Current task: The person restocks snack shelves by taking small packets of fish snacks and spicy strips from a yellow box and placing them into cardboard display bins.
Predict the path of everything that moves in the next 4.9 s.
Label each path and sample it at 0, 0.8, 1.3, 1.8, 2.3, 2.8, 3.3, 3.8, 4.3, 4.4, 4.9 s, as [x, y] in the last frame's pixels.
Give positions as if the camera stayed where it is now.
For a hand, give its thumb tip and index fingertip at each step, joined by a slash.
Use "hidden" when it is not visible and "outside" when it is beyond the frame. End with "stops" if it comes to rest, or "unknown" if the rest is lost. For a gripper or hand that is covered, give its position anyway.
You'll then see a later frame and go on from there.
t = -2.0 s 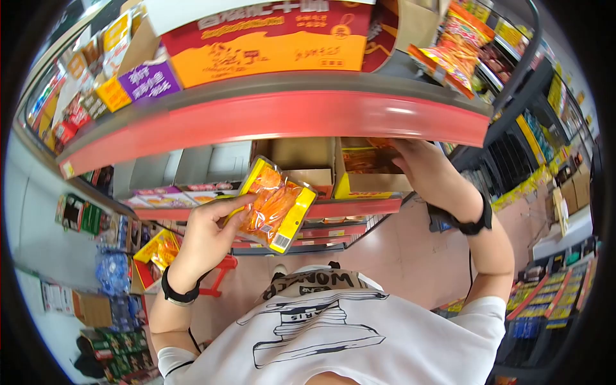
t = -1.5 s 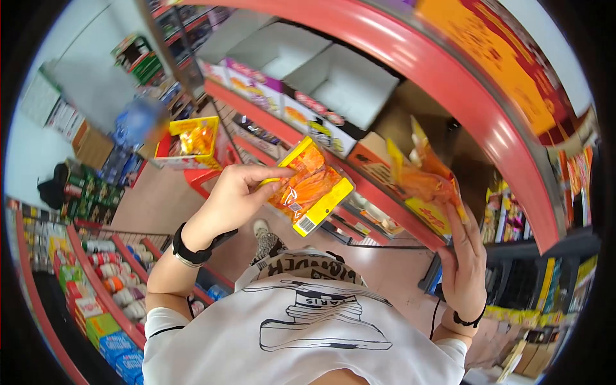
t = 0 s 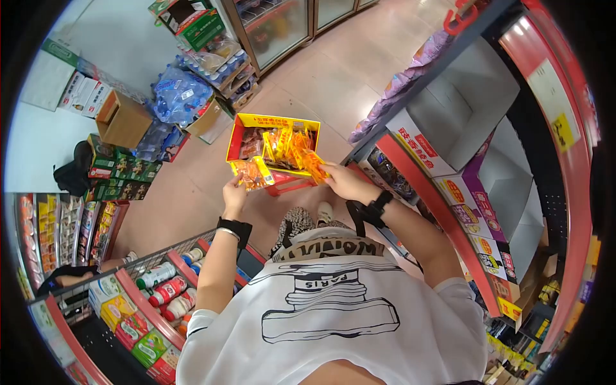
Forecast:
yellow-edged orange snack packet: [252, 173] [256, 148] [260, 147] hidden hidden hidden hidden hidden hidden hidden hidden
small bunch of orange snack packets: [310, 164] [276, 154] [279, 155] hidden hidden hidden hidden hidden hidden hidden hidden
left hand: [245, 182]/[241, 173] [257, 156]/[254, 153] [266, 163]/[266, 154] [261, 165]/[269, 145] [281, 172]/[286, 153] [339, 230]/[343, 212] [428, 286]/[440, 273] [466, 322]/[478, 320] [505, 327]/[519, 321] [506, 324]/[513, 319] [505, 323]/[507, 324]
right hand: [327, 179]/[321, 167] [278, 169]/[276, 166] [287, 169]/[288, 165] [341, 204]/[344, 197] [393, 285]/[399, 279] [432, 339]/[438, 334] [508, 343]/[521, 341] [513, 325]/[520, 319] [507, 328]/[513, 325] [506, 330]/[512, 326] [512, 317]/[524, 301]

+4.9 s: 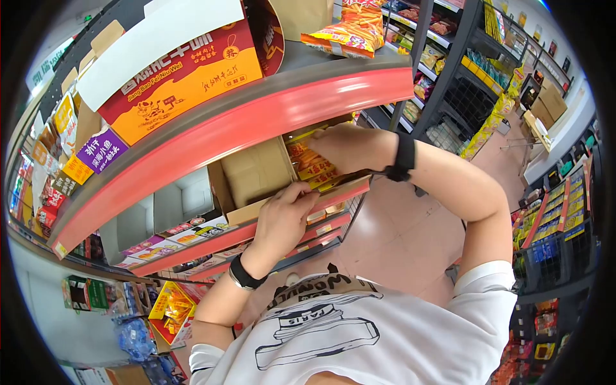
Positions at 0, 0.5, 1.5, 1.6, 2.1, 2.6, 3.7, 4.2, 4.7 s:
stack of spicy strip packets: [312, 160] [309, 152] [338, 137] [345, 138] [331, 226] [248, 297] [176, 323] [171, 314] [174, 309]
yellow-fronted cardboard display bin: [327, 162] [328, 164] [327, 154] [325, 158] [321, 151] stops
left hand: [309, 205]/[316, 197] [312, 209]/[318, 201] [303, 182]/[306, 175] [302, 176]/[304, 168] [283, 234]/[287, 207] [239, 316]/[219, 298] [169, 336]/[166, 332] [167, 330]/[165, 330] [173, 320]/[170, 317]
right hand: [338, 172]/[315, 152] [335, 178]/[297, 158] [365, 151]/[366, 147] [375, 156]/[375, 149] [363, 234]/[350, 226] [255, 297]/[252, 299] [173, 313]/[174, 315] [165, 302]/[167, 303] [167, 302]/[169, 300]

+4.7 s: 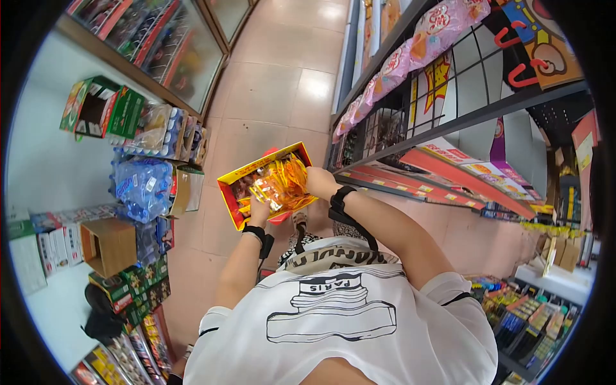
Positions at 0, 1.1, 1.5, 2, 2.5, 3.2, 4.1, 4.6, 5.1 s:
left hand: [269, 200]/[260, 191] [265, 210]/[265, 205] [302, 202]/[301, 196] [354, 228]/[351, 222] [447, 219]/[452, 210] [535, 223]/[543, 219] [537, 197]/[538, 194] [537, 218]/[544, 211] [354, 213]/[359, 202]
right hand: [306, 182]/[309, 179] [376, 230]/[376, 230] [394, 264]/[392, 262] [452, 264]/[455, 255] [538, 207]/[549, 196] [530, 207]/[531, 195] [547, 215]/[550, 212] [554, 226]/[562, 220] [483, 246]/[485, 241]

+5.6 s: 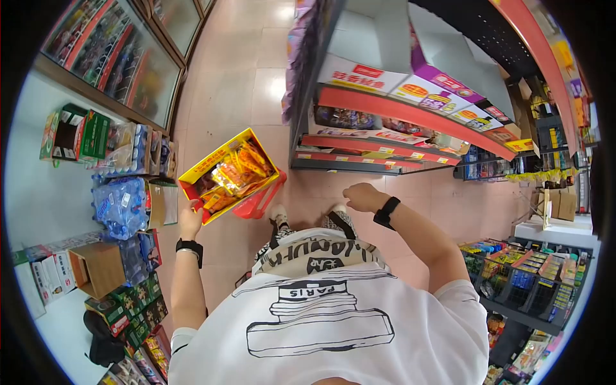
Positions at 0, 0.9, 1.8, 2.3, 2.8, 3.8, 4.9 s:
pair of yellow-edged snack packets: hidden hidden [251, 160] [251, 164] [289, 175] [357, 185] [497, 203]
handful of spicy strip packets: hidden [224, 181] [228, 169] [229, 171] [230, 167] [312, 166] [480, 193]
left hand: [200, 209]/[197, 201] [229, 186]/[216, 182] [239, 177]/[227, 166] [245, 166]/[241, 171] [242, 167]/[240, 172] [295, 174]/[302, 167] [476, 192]/[474, 190]
right hand: [349, 205]/[349, 198] [267, 173]/[260, 162] [258, 167]/[259, 166] [266, 172]/[265, 171] [306, 179]/[307, 181] [381, 191]/[373, 195] [504, 214]/[499, 213]

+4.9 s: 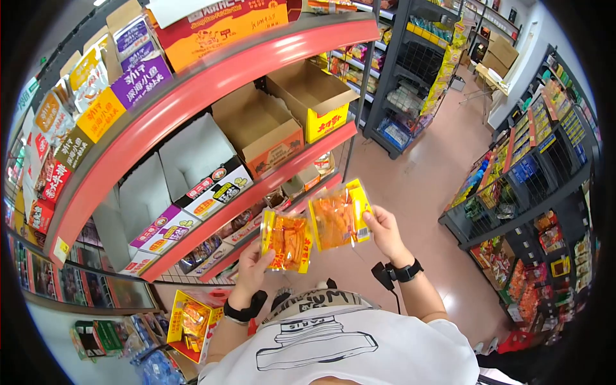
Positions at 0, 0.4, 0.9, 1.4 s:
pair of yellow-edged snack packets: [340, 215] [351, 157] [328, 75] [317, 88]
handful of spicy strip packets: [287, 242] [274, 223] [274, 212] [285, 175]
left hand: [271, 252]/[275, 247] [254, 233]/[260, 229] [252, 224]/[259, 215] [265, 195]/[270, 188]
right hand: [363, 214]/[356, 217] [379, 162]/[374, 164] [365, 90]/[355, 76] [344, 88]/[335, 81]

